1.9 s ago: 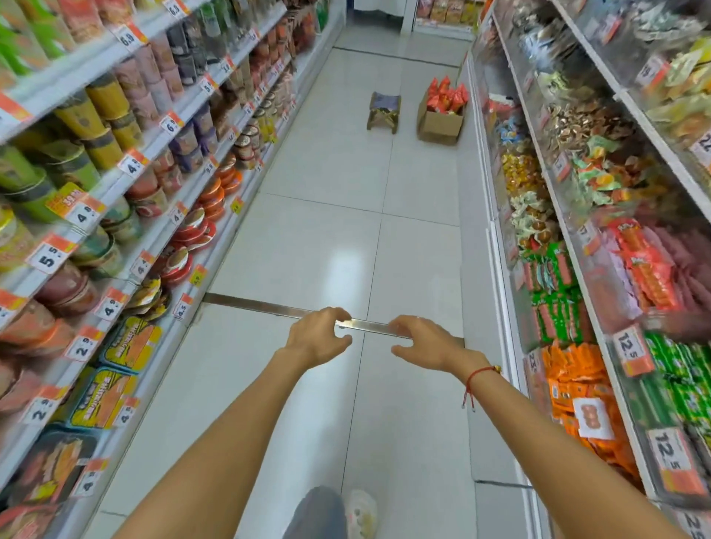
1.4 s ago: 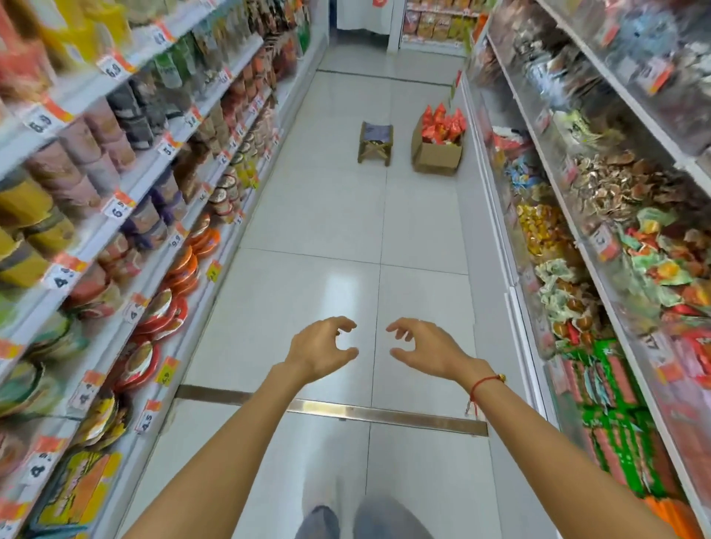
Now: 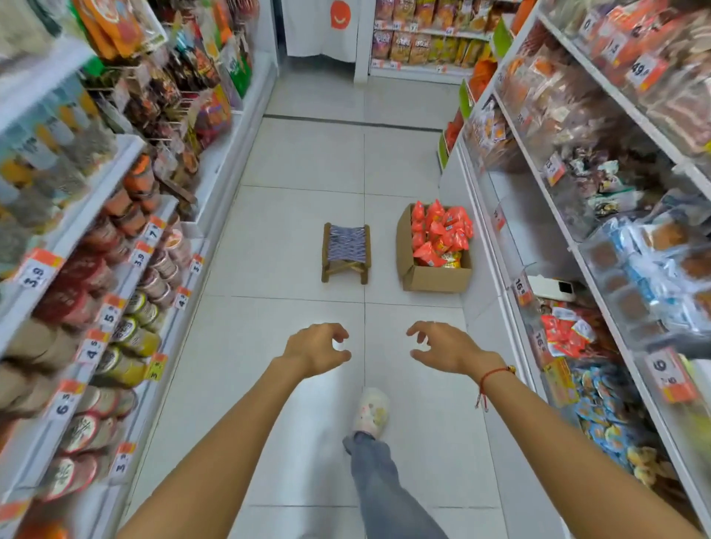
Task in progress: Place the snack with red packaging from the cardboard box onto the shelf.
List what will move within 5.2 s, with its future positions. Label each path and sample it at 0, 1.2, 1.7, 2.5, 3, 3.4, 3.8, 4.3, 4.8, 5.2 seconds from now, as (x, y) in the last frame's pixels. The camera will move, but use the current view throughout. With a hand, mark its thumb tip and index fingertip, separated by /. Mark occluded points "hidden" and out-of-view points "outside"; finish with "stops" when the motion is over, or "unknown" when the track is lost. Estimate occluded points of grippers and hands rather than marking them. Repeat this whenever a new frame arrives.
red Lay's snack bag: hidden hidden hidden (435, 212) (435, 212) (431, 214) (432, 208) (455, 191) (467, 178) (454, 181)
left hand: (351, 351)/(348, 335) (430, 115)/(430, 118) (461, 109)/(464, 113) (462, 146)/(466, 150) (451, 201)/(453, 203) (441, 205)/(443, 208) (439, 199)/(423, 211) (453, 185)/(459, 192) (459, 178)/(466, 175) (452, 181)/(459, 175)
right hand: (411, 349)/(407, 330) (468, 131)/(469, 131) (489, 130)/(489, 132) (474, 178)/(476, 181) (458, 217)/(461, 218) (436, 208)/(446, 211) (432, 203)/(441, 201) (456, 204)/(460, 204) (456, 189)/(462, 193) (450, 224)/(465, 226)

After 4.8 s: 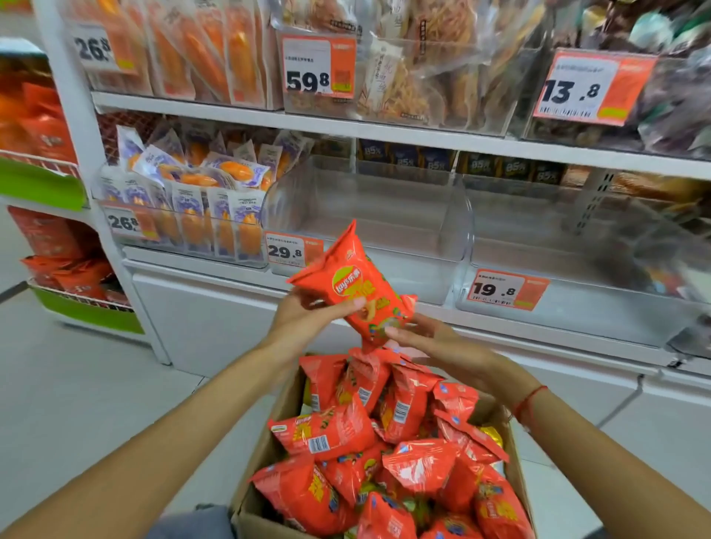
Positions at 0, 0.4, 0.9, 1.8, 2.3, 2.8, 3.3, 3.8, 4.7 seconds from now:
red Lay's snack bag: (355, 287) (304, 327) (290, 335) (286, 355) (230, 233) (229, 174) (235, 197) (245, 195) (329, 194)
red Lay's snack bag: (405, 402) (399, 407) (394, 361) (385, 410) (371, 283) (336, 185) (328, 198) (330, 197) (309, 187)
left hand: (362, 304)/(343, 283) (313, 332)/(295, 302) (302, 330)/(281, 312) (296, 350)/(276, 327) (238, 240)/(222, 215) (221, 172)/(226, 168) (233, 197)/(235, 191) (240, 194)/(245, 188) (269, 206)/(258, 185)
right hand: (382, 336)/(381, 325) (397, 403)/(411, 365) (388, 376)/(398, 311) (358, 419)/(393, 390) (360, 304)/(361, 279) (333, 185)/(340, 184) (317, 201)/(338, 193) (324, 202)/(344, 201) (333, 183)/(342, 193)

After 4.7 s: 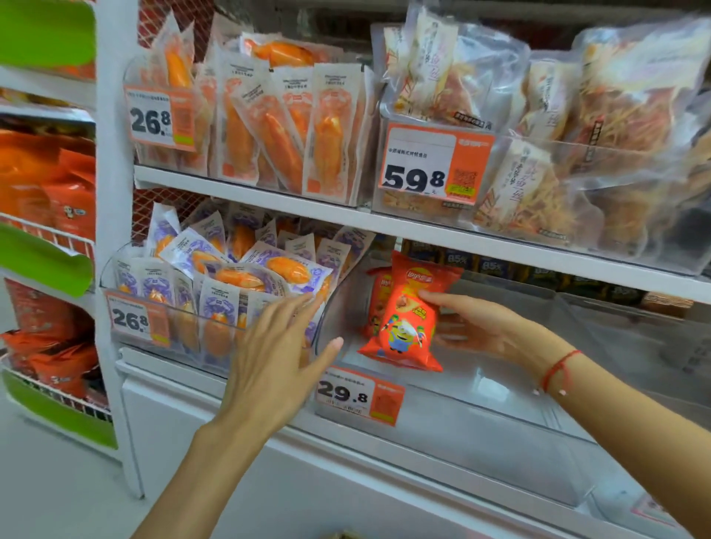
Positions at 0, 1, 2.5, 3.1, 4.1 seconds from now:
red Lay's snack bag: (409, 312) (384, 312) (395, 306) stops
left hand: (340, 336)/(318, 294) (361, 366)/(330, 299) (390, 509)/(389, 472) outside outside
right hand: (415, 298)/(419, 308) (390, 314)/(398, 313) outside outside outside

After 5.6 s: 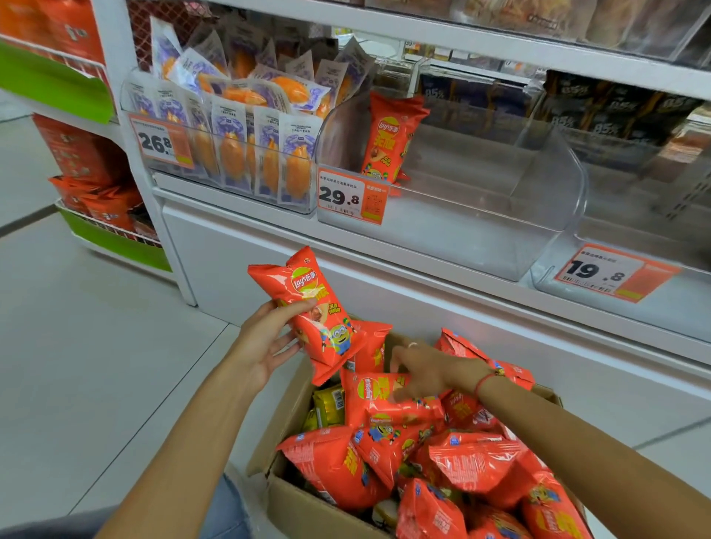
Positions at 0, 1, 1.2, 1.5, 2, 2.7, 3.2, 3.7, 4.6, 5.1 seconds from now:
red Lay's snack bag: (312, 313) (279, 108) (288, 133) (300, 144) (311, 126) (357, 143) (369, 160) (371, 161) (366, 172) (366, 172)
red Lay's snack bag: (389, 400) (434, 90) (385, 138) (372, 150) (374, 150) (398, 143) stops
left hand: (314, 300)/(302, 292) (283, 107)/(275, 97) (298, 134)/(288, 116) (303, 141)/(301, 124) (321, 136)/(308, 111) (362, 135)/(370, 98) (371, 155)/(382, 114) (381, 158)/(372, 111) (424, 145)/(432, 95) (413, 145)/(419, 96)
right hand: (390, 397)/(391, 369) (399, 122)/(430, 84) (365, 145)/(389, 130) (364, 148)/(381, 138) (386, 140)/(404, 144) (361, 170)/(370, 153) (381, 167)/(387, 145) (501, 177)/(507, 197) (505, 180)/(509, 195) (507, 179)/(509, 197)

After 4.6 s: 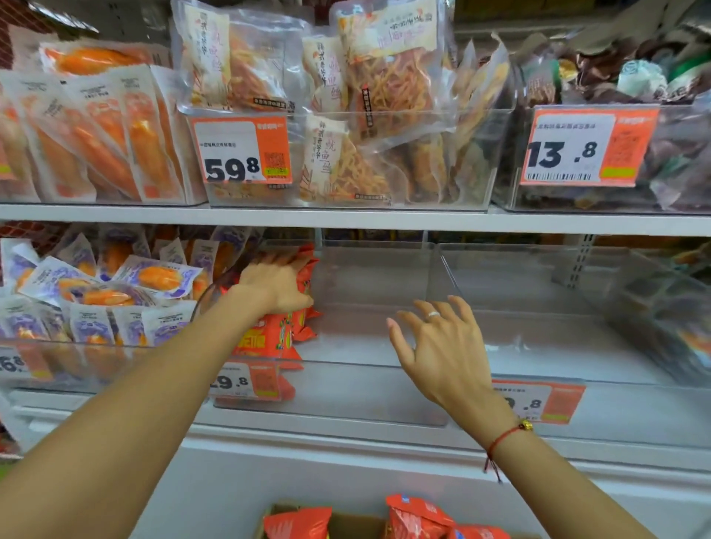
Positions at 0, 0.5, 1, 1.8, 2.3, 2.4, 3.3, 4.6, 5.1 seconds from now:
red Lay's snack bag: (262, 339) (262, 339) (254, 331) (236, 353) stops
red Lay's snack bag: (298, 525) (298, 525) (298, 525) (298, 525) outside outside outside (528, 535) outside
left hand: (314, 295)/(312, 246) (302, 299)/(298, 252) (261, 321)/(254, 285) outside/(271, 532) outside outside outside/(340, 506) outside outside
right hand: (393, 324)/(408, 328) (394, 323)/(409, 331) (397, 323)/(409, 336) (350, 537)/(336, 516) outside/(322, 538) outside outside/(322, 533) (531, 533)/(526, 462) (454, 518)/(454, 457)

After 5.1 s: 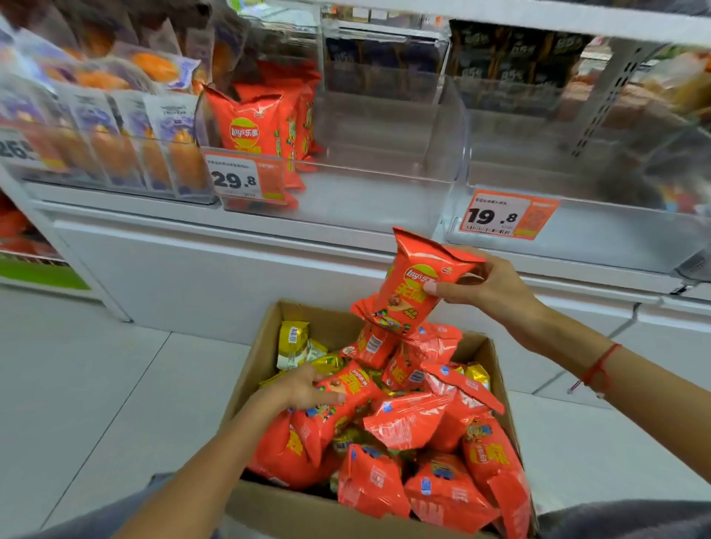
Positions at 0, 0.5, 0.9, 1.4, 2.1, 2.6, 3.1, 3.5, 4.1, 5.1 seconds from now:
red Lay's snack bag: (417, 284) (388, 171) (362, 107) (349, 119) (343, 118) (310, 75) stops
red Lay's snack bag: (336, 405) (244, 200) outside (177, 65) (188, 79) (238, 95) (344, 107) (339, 118) stops
left hand: (350, 398)/(321, 392) (246, 243)/(217, 197) (185, 16)/(176, 27) (191, 82)/(194, 76) (203, 96)/(203, 88) (245, 115)/(231, 94) (270, 91)/(282, 81) (246, 142)/(255, 106) (248, 138)/(253, 97) (259, 126)/(266, 87)
right hand: (426, 284)/(434, 251) (396, 176)/(420, 129) (368, 60)/(387, 70) (348, 103)/(351, 102) (342, 135)/(360, 124) (294, 68)/(301, 72) (350, 72)/(365, 99) (334, 121)/(354, 116) (322, 124)/(347, 113) (344, 128)/(371, 104)

